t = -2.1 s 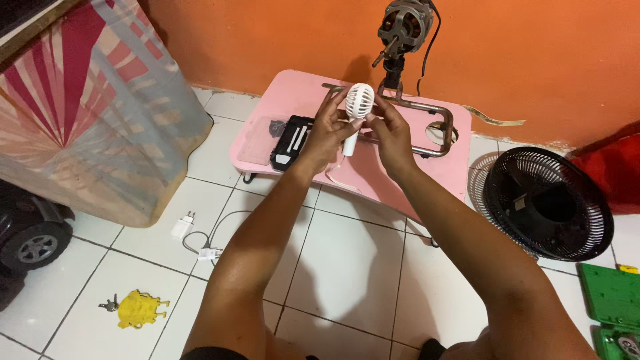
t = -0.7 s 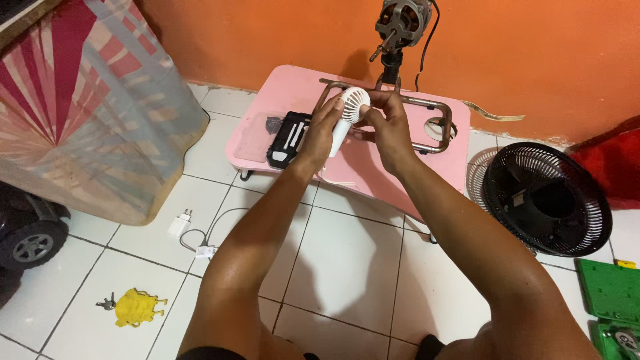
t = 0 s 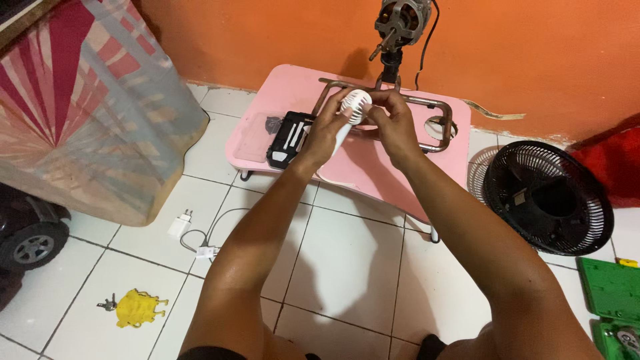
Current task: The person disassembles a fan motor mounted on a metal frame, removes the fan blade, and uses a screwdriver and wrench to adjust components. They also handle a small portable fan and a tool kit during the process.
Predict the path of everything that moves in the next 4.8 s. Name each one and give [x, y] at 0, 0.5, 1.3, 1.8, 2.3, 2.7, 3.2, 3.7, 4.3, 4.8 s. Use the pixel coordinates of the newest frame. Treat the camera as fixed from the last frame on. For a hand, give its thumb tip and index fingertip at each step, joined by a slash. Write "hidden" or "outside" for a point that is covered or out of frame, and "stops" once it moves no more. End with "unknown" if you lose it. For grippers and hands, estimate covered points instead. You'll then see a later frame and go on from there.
small white handheld fan: [350, 116] [350, 111] [351, 118] [352, 118] [354, 124] [413, 134] [579, 183] [555, 273] [537, 263] [545, 268]
left hand: [349, 107]/[354, 90] [354, 116]/[351, 90] [359, 124]/[354, 100] [359, 124]/[355, 101] [355, 106]/[357, 99] [397, 129]/[396, 107] [488, 186]/[489, 148] [585, 217]/[578, 191] [580, 221]/[576, 199] [516, 162]/[511, 141]
right hand: [368, 107]/[368, 99] [363, 110]/[360, 96] [370, 112]/[366, 103] [370, 112]/[365, 105] [380, 108]/[365, 101] [407, 160]/[403, 160] [560, 191]/[546, 213] [556, 278]/[555, 284] [551, 279]/[548, 279] [517, 186]/[526, 174]

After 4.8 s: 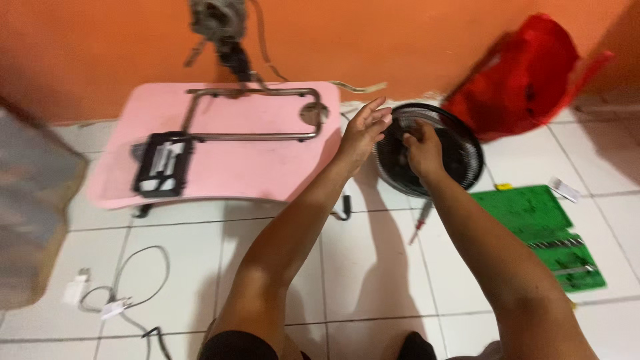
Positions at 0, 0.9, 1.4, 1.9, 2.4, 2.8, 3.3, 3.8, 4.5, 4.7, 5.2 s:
black tool kit case with clear lid: [163, 165] [163, 165] [163, 165] [163, 165] [166, 169] [173, 163] [158, 170] [161, 163] [244, 146] [322, 139] [432, 185]
red and gray screwdriver: [421, 221] [418, 205] [416, 217] [382, 168] [249, 159] [209, 176] [205, 174] [212, 170] [300, 150] [351, 169] [455, 209]
left hand: [388, 118]/[383, 99] [424, 132]/[423, 116] [380, 118]/[373, 104] [311, 138]/[302, 122] [148, 153]/[113, 151] [128, 185]/[98, 177] [162, 162]/[150, 141] [191, 161]/[163, 141] [272, 161]/[245, 118] [337, 162]/[317, 113] [423, 212]/[427, 167]
right hand: [406, 138]/[411, 125] [424, 209]/[422, 205] [411, 206]/[411, 204] [394, 151]/[392, 130] [275, 128]/[269, 121] [209, 155]/[206, 161] [212, 160]/[210, 155] [214, 163]/[208, 154] [297, 110]/[293, 115] [343, 109]/[343, 118] [440, 176]/[440, 180]

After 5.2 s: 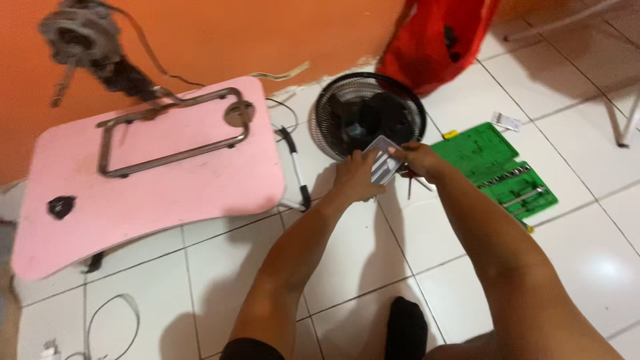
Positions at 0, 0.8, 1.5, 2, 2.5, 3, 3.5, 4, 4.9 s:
black tool kit case with clear lid: [381, 162] [385, 184] [395, 180] [404, 176] stops
red and gray screwdriver: [410, 180] [412, 180] [321, 100] [263, 112] [218, 95] [226, 94] [244, 113] [206, 107] [195, 108]
fan motor on metal frame: [130, 82] [130, 82] [135, 74] [122, 93] [128, 91] [129, 86] [127, 94] [131, 105] [142, 101]
left hand: [380, 191]/[374, 144] [374, 200]/[383, 178] [256, 142]/[247, 126] [229, 166]/[225, 160] [233, 180]/[226, 167] [233, 180]/[229, 172] [232, 183]/[227, 174] [214, 177]/[208, 177] [163, 118]/[156, 106]
right hand: [390, 150]/[393, 153] [415, 157]/[415, 141] [328, 87]/[363, 63] [275, 93]/[297, 90] [225, 86]/[239, 76] [233, 94]/[243, 85] [259, 103]/[269, 103] [220, 98]/[231, 98] [203, 104]/[217, 103]

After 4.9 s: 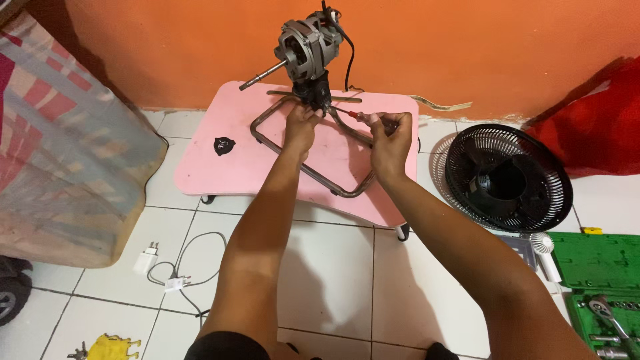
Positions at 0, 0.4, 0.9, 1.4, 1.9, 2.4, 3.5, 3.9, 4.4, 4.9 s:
red and gray screwdriver: [364, 117] [362, 118] [362, 122] [353, 127] [353, 131] [349, 125] [358, 124] [359, 132] [355, 128] [355, 126]
fan motor on metal frame: [313, 93] [313, 92] [312, 91] [312, 91] [312, 88] [302, 83] [308, 83] [311, 89] [307, 77] [307, 78]
left hand: [321, 111]/[319, 100] [323, 110]/[319, 98] [322, 109]/[318, 98] [321, 107]/[322, 105] [319, 108]/[319, 102] [319, 107]/[318, 109] [309, 101]/[313, 106] [309, 113]/[309, 118] [310, 100]/[310, 94] [313, 104]/[310, 101]
right hand: [373, 116]/[384, 119] [372, 116]/[383, 121] [371, 118]/[384, 129] [356, 127]/[352, 137] [357, 128]/[349, 132] [352, 130]/[354, 123] [368, 125]/[359, 132] [365, 125]/[362, 136] [360, 124]/[356, 139] [355, 126]/[355, 130]

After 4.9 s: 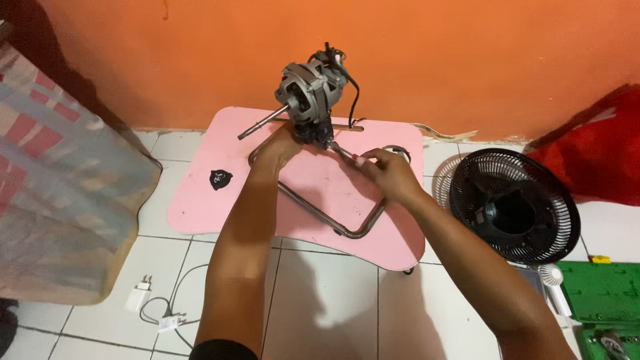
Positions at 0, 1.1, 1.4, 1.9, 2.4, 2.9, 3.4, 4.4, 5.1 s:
red and gray screwdriver: [361, 161] [371, 186] [364, 188] [353, 190] stops
fan motor on metal frame: [314, 131] [329, 184] stops
green-handled ratchet wrench: [617, 348] [617, 348] [617, 348] [617, 348] [632, 359] outside outside outside outside
left hand: [314, 132]/[311, 127] [332, 154]/[330, 158] [384, 178]/[379, 177] [512, 210]/[518, 188] [598, 309]/[597, 291] [573, 324]/[573, 318] [576, 308]/[571, 305] [619, 307]/[621, 309] [621, 308]/[621, 303]
right hand: [361, 160]/[361, 162] [382, 202]/[377, 189] [388, 208]/[384, 194] [516, 224]/[516, 198] [615, 342]/[614, 329] [579, 333]/[587, 330] [595, 337]/[600, 334] outside outside

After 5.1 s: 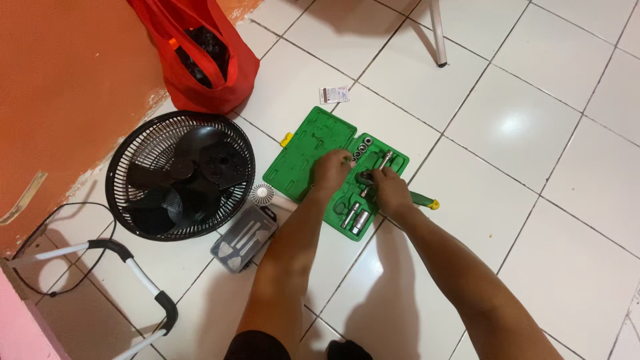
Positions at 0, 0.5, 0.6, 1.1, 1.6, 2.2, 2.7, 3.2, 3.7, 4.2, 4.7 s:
green-handled ratchet wrench: [402, 193] [401, 193] [402, 193] [374, 201] [199, 314] outside outside outside outside outside outside
small metal socket: hidden hidden hidden [327, 163] [191, 218] outside outside outside outside outside outside
left hand: [351, 163]/[348, 159] [348, 180]/[348, 171] [347, 179]/[348, 171] [322, 157]/[325, 155] [177, 212]/[184, 209] outside/[3, 349] outside/[2, 359] outside outside outside outside
right hand: [379, 186]/[373, 173] [375, 187]/[371, 175] [375, 187]/[372, 174] [339, 194]/[342, 176] [211, 250]/[213, 228] outside outside outside [20, 346]/[20, 321] [51, 324]/[61, 293] [78, 280]/[72, 260]

